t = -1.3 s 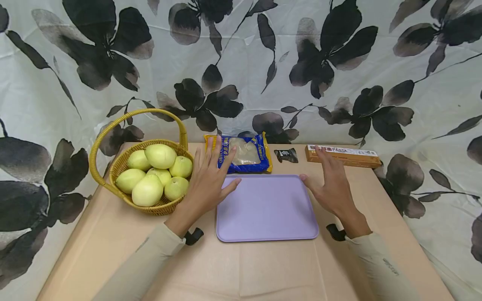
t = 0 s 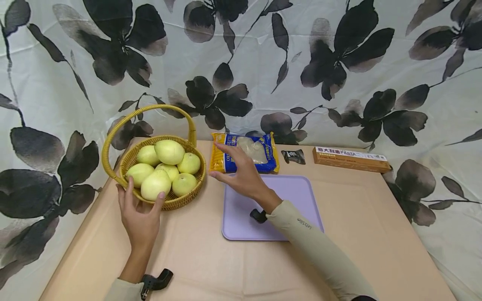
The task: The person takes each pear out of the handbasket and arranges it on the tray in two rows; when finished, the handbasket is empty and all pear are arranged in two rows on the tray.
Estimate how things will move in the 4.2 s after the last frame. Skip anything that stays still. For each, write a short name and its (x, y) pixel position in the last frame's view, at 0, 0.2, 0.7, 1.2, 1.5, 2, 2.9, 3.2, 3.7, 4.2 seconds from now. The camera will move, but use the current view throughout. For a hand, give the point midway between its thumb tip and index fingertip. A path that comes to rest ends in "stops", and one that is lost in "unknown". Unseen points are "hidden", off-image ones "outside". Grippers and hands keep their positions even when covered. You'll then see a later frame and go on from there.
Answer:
yellow-green pear: (169, 151) (169, 151) (169, 151) (169, 151) (171, 152) (198, 155) (237, 177) (236, 176) (233, 177) (233, 179)
right hand: (210, 158) (198, 158) (170, 155) (161, 152) (164, 152) (195, 154) (234, 175) (231, 174) (231, 173) (227, 166)

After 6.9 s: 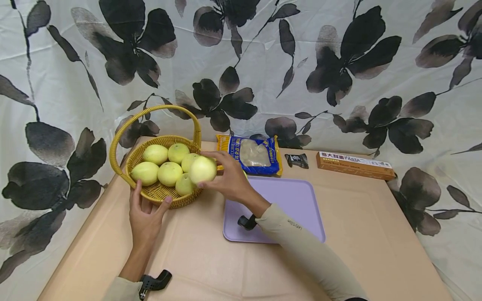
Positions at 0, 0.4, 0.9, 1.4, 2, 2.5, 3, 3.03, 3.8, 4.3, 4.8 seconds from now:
yellow-green pear: (202, 171) (232, 170) (260, 174) (262, 181) stops
right hand: (196, 169) (229, 168) (257, 173) (259, 180) (260, 179) (262, 181) (263, 179) (262, 179) (211, 173) (182, 180) (176, 182)

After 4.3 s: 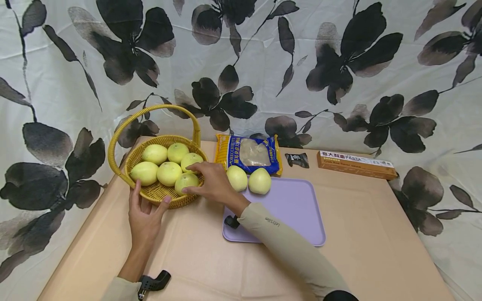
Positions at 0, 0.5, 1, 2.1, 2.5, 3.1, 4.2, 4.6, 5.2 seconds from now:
yellow-green pear: (187, 184) (184, 183) (185, 180) (237, 166) (265, 165) (285, 177) (283, 182) stops
right hand: (181, 180) (176, 182) (177, 177) (233, 161) (263, 162) (283, 172) (280, 177) (267, 166) (227, 158)

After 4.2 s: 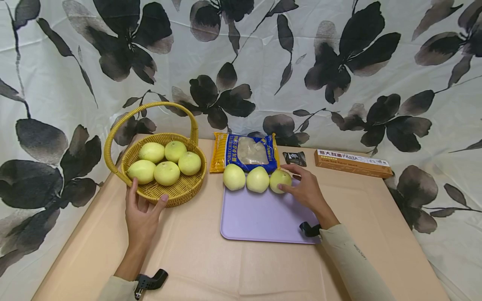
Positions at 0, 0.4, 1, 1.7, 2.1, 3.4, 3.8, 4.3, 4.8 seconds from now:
yellow-green pear: (190, 164) (190, 164) (190, 164) (190, 164) (190, 164) (187, 165) (194, 165) (215, 164) (247, 164)
right hand: (278, 176) (266, 164) (225, 157) (192, 162) (183, 163) (181, 164) (186, 162) (209, 162) (243, 162)

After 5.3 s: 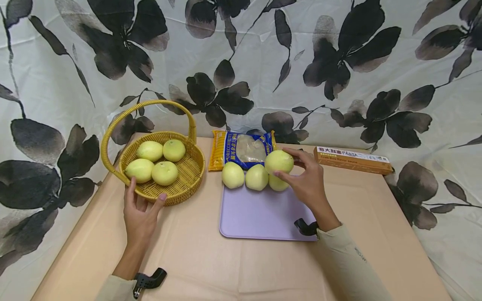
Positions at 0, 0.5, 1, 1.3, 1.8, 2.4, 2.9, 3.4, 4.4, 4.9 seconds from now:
yellow-green pear: (279, 164) (304, 170) (303, 179) stops
right hand: (278, 161) (304, 166) (303, 176) (301, 176) (300, 174) (269, 159) (221, 158) (183, 165) (154, 173) (156, 178)

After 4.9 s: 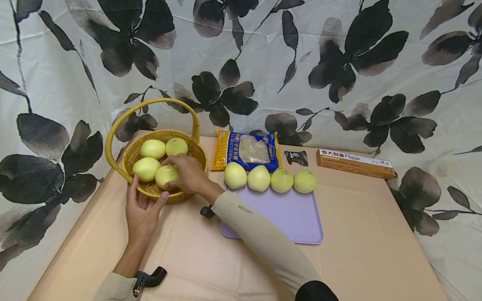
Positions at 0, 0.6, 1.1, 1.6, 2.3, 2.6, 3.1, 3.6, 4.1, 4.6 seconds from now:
yellow-green pear: (167, 177) (181, 170) (209, 171) (230, 183) (237, 198) stops
right hand: (160, 176) (174, 168) (205, 171) (226, 182) (233, 197) (232, 197) (227, 193) (198, 183) (168, 177) (153, 171)

